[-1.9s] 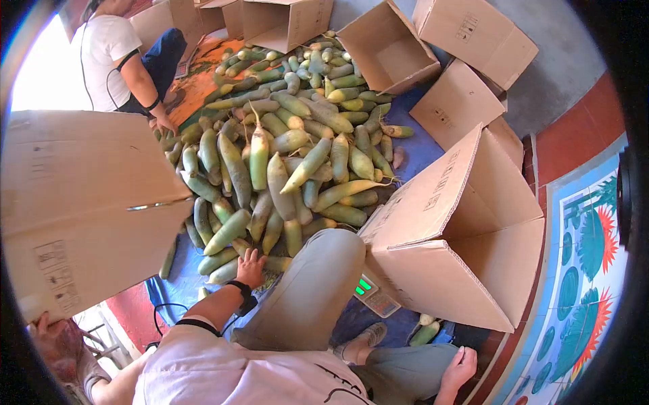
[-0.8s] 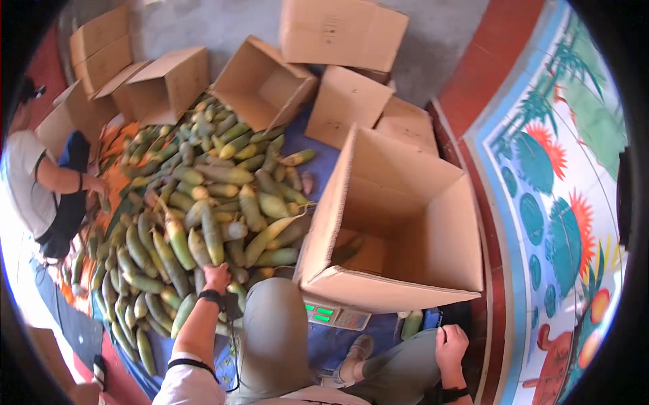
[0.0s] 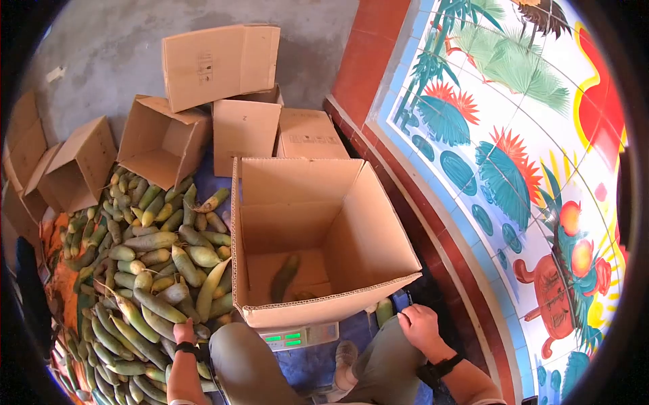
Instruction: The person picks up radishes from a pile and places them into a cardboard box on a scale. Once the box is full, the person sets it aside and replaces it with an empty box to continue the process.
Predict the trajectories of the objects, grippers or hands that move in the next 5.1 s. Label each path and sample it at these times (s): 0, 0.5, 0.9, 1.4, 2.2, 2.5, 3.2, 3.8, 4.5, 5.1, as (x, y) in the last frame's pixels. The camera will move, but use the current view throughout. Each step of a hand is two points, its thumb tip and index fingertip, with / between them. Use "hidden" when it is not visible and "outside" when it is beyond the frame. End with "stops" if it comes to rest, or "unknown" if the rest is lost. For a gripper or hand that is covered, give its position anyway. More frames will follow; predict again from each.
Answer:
long green radish with pale yellow tip: (160, 307) (157, 307) (171, 331) (172, 264) (278, 260) (282, 265) hidden hidden hidden hidden
left hand: (189, 318)/(180, 321) (181, 318)/(181, 322) (171, 344)/(180, 350) (174, 349)/(194, 339) (299, 268)/(268, 275) (303, 273)/(278, 275) (300, 277)/(289, 279) (187, 354)/(182, 350) (195, 389)/(184, 376) (185, 374)/(182, 368)

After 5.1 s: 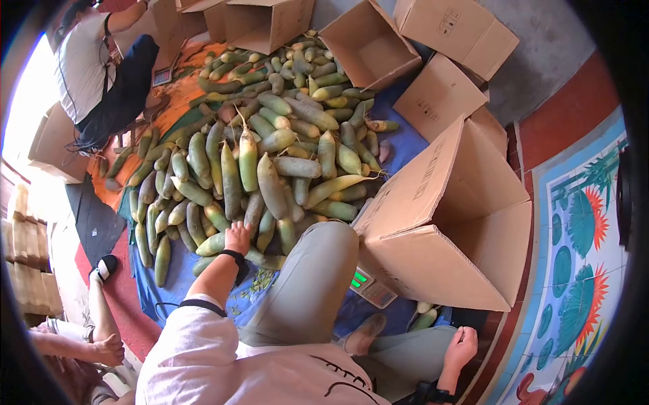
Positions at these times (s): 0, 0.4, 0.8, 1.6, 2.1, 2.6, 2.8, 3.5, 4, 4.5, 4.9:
plump light green radish: (218, 242) (219, 250) (221, 219) (517, 262) (474, 240) hidden hidden hidden hidden hidden hidden
green radish with yellowish end: (265, 260) (265, 260) (265, 260) (265, 260) (265, 260) (265, 260) (265, 260) (265, 260) (247, 251) (236, 249) (297, 210)
left hand: (245, 235)/(247, 228) (245, 250)/(243, 251) (231, 228)/(218, 213) (498, 237)/(507, 194) (461, 250)/(463, 219) (484, 239)/(489, 234) (449, 233)/(460, 226) (233, 271)/(231, 260) (264, 262)/(266, 259) (241, 237)/(232, 230) (261, 174)/(255, 165)

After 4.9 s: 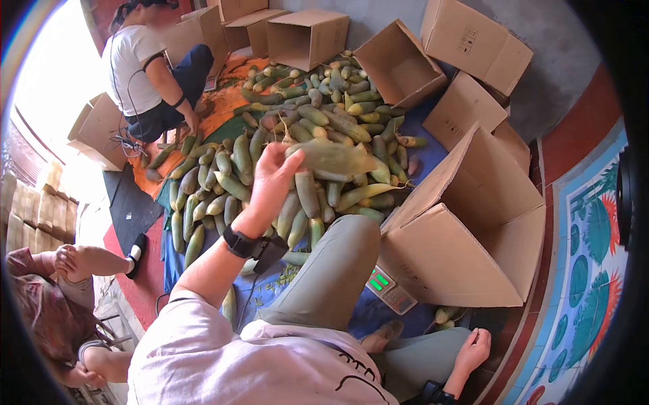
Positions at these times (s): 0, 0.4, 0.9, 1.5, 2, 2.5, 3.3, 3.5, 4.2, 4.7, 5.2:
green radish with yellowish end: (330, 159) (484, 198) (472, 220) hidden hidden hidden hidden hidden hidden hidden hidden
pale grey-green radish: (249, 266) (249, 266) (249, 266) (249, 266) (247, 268) (245, 269) (293, 204) (344, 159) (484, 230) hidden hidden
left hand: (302, 156)/(298, 151) (470, 197)/(469, 168) (467, 229)/(471, 211) (267, 206)/(267, 201) (263, 265)/(262, 255) (270, 273)/(271, 270) (275, 204)/(271, 201) (303, 157)/(306, 156) (477, 236)/(480, 218) (472, 253)/(474, 235) (431, 231)/(452, 198)

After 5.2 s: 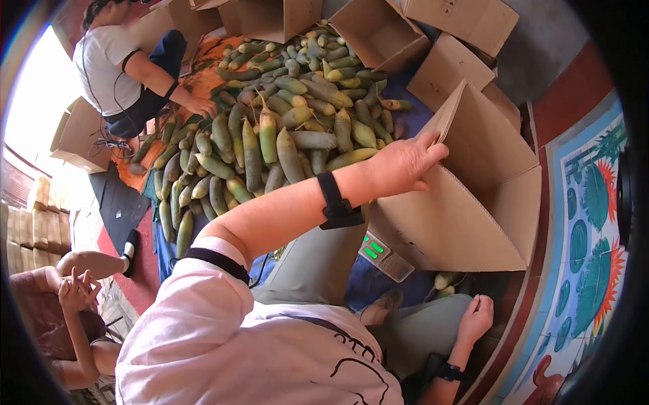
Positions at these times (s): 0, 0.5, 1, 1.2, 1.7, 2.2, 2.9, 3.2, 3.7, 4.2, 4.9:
green radish with thin root tail: hidden hidden hidden hidden (237, 229) (238, 241) (255, 224) (268, 171) (495, 134) (516, 177) (504, 182)
left hand: (421, 192)/(441, 155) (425, 175)/(436, 145) (349, 166)/(357, 127) (277, 184)/(276, 171) (245, 239)/(246, 229) (251, 239)/(250, 235) (261, 233)/(253, 222) (281, 187)/(266, 164) (480, 170)/(476, 103) (502, 197)/(499, 157) (491, 199)/(481, 167)

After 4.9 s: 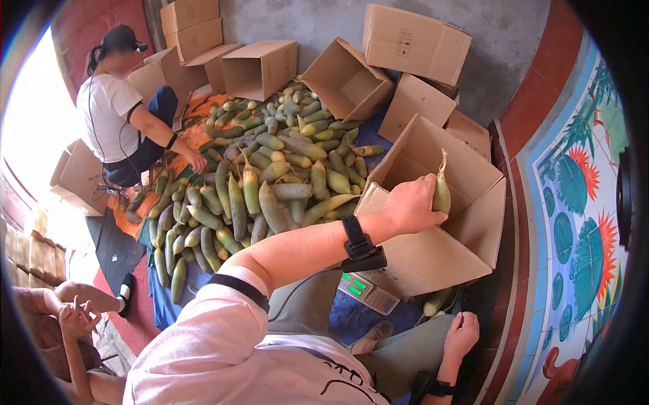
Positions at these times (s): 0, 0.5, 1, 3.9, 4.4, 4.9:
left hand: (441, 215)/(428, 190) (439, 218)/(427, 193) (439, 217)/(427, 194) (432, 213)/(423, 214) (426, 215)/(415, 220) (432, 216)/(423, 217)

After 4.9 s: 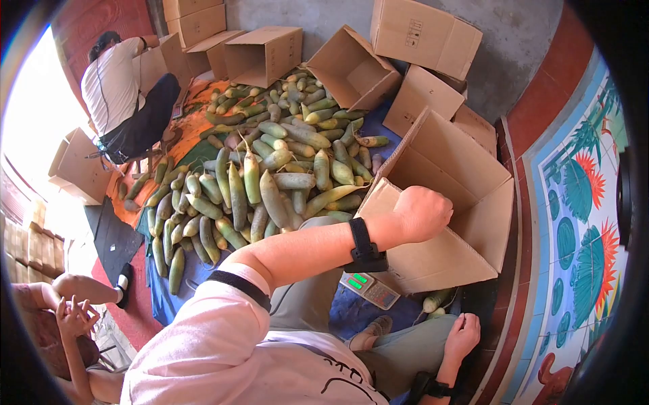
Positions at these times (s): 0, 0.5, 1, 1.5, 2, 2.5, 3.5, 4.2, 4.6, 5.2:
long slender green radish: hidden hidden (216, 328) (216, 328) (214, 324) (216, 329) (221, 324) (241, 277) (239, 272) (344, 151)
left hand: (441, 215)/(432, 215) (381, 206)/(389, 197) (257, 244)/(255, 243) (211, 304)/(209, 306) (211, 313)/(205, 305) (218, 304)/(214, 297) (226, 311)/(221, 303) (232, 281)/(223, 265) (231, 272)/(222, 273) (272, 168)/(284, 166)

